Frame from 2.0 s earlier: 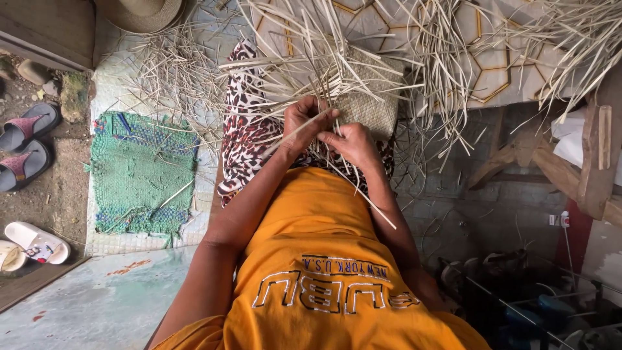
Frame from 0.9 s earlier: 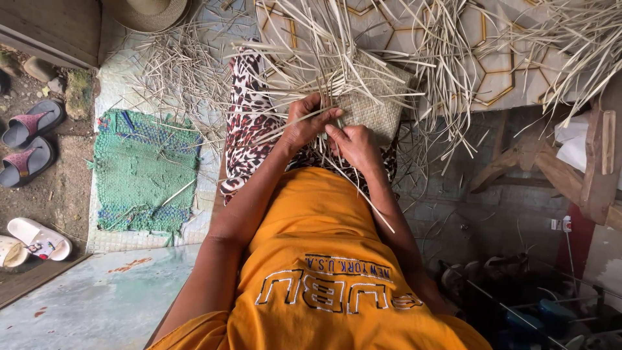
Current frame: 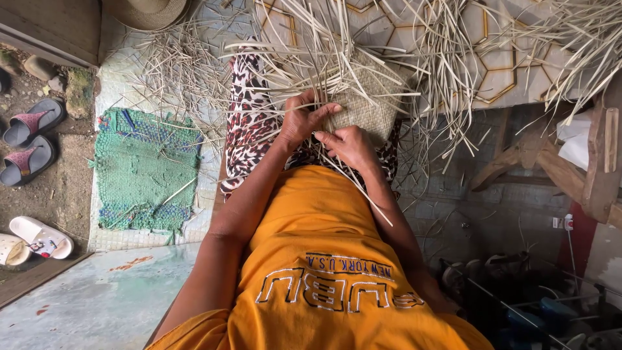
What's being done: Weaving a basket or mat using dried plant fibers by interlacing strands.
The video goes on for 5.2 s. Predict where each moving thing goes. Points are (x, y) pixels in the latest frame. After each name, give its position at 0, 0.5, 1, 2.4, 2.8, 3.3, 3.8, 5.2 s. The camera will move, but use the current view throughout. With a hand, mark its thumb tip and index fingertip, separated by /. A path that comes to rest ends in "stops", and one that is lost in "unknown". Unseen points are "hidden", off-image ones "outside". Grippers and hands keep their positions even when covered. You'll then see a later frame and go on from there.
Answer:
partly woven straw basket: (360, 97) (362, 97) (349, 97) (343, 87) (342, 86) (343, 85) (343, 90) (356, 89)
left hand: (338, 105)/(330, 106) (330, 122)/(320, 108) (317, 111)/(307, 108) (313, 116)/(317, 115) (311, 116)/(316, 117) (313, 116)/(317, 114) (308, 114)/(312, 111) (318, 112)/(321, 111)
right hand: (321, 136)/(330, 150) (327, 122)/(326, 133) (317, 124)/(320, 138) (320, 113)/(317, 109) (323, 115)/(320, 104) (316, 106)/(315, 103) (313, 109)/(314, 106) (318, 107)/(320, 105)

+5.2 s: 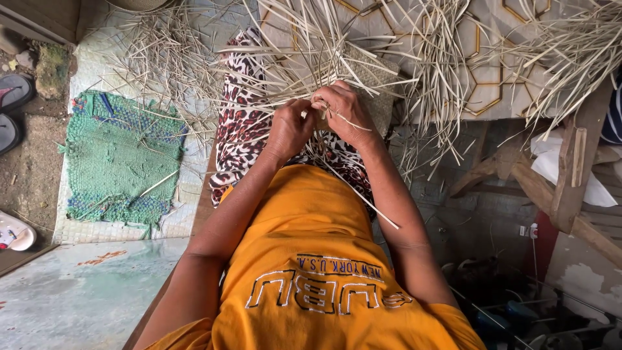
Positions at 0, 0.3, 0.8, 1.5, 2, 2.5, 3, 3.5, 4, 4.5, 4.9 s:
left hand: (312, 110)/(315, 109) (313, 111)/(322, 111) (310, 110)/(313, 111) (308, 106)/(314, 108) (320, 117)/(325, 117) (315, 112)/(319, 117) (320, 117)/(322, 120) (322, 111)/(325, 113) (319, 113)/(321, 112) (325, 116)/(325, 112) (320, 118)/(319, 111)
right hand: (313, 105)/(315, 103) (313, 102)/(317, 100) (318, 107)/(318, 104) (318, 112)/(317, 116) (324, 103)/(329, 100) (326, 118)/(322, 119) (319, 111)/(324, 99) (321, 106)/(328, 103) (325, 115)/(328, 114) (329, 115)/(320, 107) (328, 112)/(323, 111)

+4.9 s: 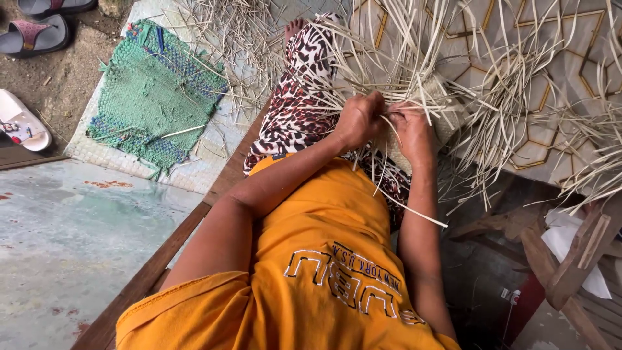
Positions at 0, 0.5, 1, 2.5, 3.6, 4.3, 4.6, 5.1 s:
right hand: (391, 117)/(387, 113) (409, 114)/(404, 122) (388, 127)/(387, 133) (381, 110)/(383, 113) (389, 111)/(396, 112) (388, 111)/(395, 107) (395, 111)/(393, 110) (391, 119)/(390, 120)

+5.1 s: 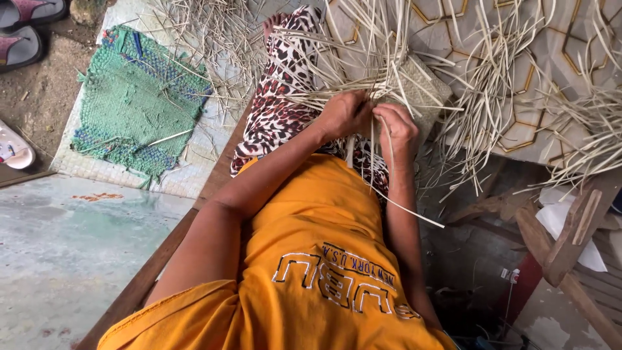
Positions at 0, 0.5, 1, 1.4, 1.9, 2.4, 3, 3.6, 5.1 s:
partly woven straw basket: (406, 97) (406, 101) (401, 96) (400, 98) (403, 107) (403, 106) (400, 110) (402, 108) (393, 108)
left hand: (369, 107)/(365, 110) (374, 108)/(372, 115) (372, 108)/(367, 114) (372, 108)/(368, 116) (371, 115)/(365, 118) (368, 114)/(365, 118) (374, 108)/(369, 100) (378, 93)/(364, 114) (353, 105)/(354, 110)
right hand: (376, 112)/(375, 113) (387, 97)/(390, 94) (380, 108)/(382, 104) (374, 114)/(376, 115) (391, 88)/(393, 88) (387, 108)/(384, 106) (377, 106)/(376, 104) (377, 123)/(377, 129) (490, 145)/(510, 129)

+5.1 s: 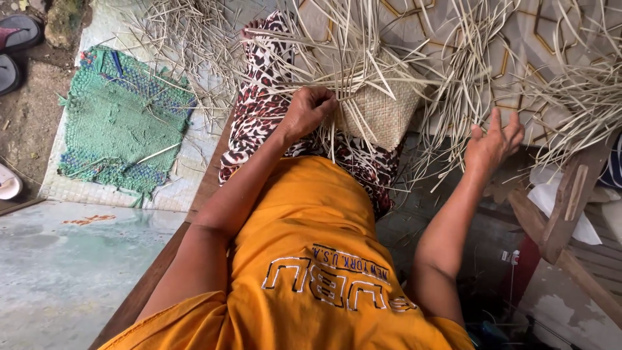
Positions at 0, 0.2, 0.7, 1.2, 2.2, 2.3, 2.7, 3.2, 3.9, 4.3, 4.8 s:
single dried fiber strand: hidden hidden hidden hidden hidden hidden hidden hidden (487, 131) (480, 152) (525, 144)
left hand: (333, 104)/(335, 109) (333, 104)/(335, 109) (332, 101)/(335, 104) (382, 134)/(383, 131) (377, 168)/(377, 158) (379, 172)/(380, 164) (375, 173)/(374, 169) (390, 155)/(418, 144) (368, 179)/(374, 175) (321, 148)/(329, 147) (221, 49)/(247, 21)
right hand: (476, 128)/(493, 110) (474, 127)/(478, 128) (479, 137)/(480, 126) (427, 128)/(460, 119) (520, 87)/(517, 88) (474, 104)/(474, 99) (438, 115)/(437, 112) (420, 140)/(410, 136) (507, 138)/(504, 129) (542, 150)/(535, 157) (522, 158)/(517, 160)

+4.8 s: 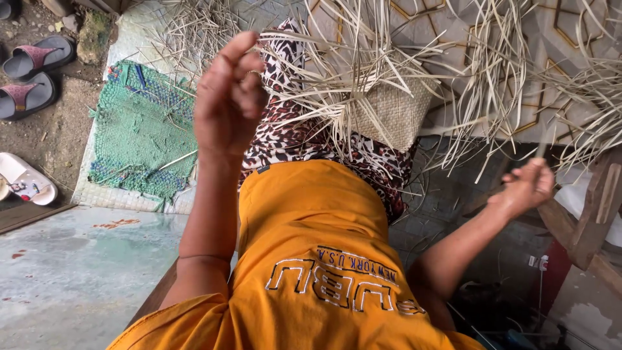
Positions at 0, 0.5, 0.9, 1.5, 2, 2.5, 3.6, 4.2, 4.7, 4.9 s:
single dried fiber strand: (544, 144) (410, 149) (406, 165) (401, 158) (395, 152) (262, 144) hidden (416, 169) (417, 156) (406, 151)
left hand: (225, 63)/(249, 37) (396, 152)/(405, 146) (368, 131)/(382, 134) (322, 111)/(326, 122) (359, 163)/(363, 176) (253, 71)/(256, 74) (346, 107)/(356, 114) (378, 183)/(371, 196) (272, 150)/(288, 153) (263, 143)/(272, 144)
right hand: (542, 158)/(537, 161) (410, 150)/(409, 150) (424, 201)/(428, 202) (446, 185)/(451, 175) (377, 151)/(391, 150) (446, 141)/(449, 137) (554, 193)/(558, 182) (474, 160)/(460, 160) (551, 168)/(537, 167) (556, 166)/(543, 163)

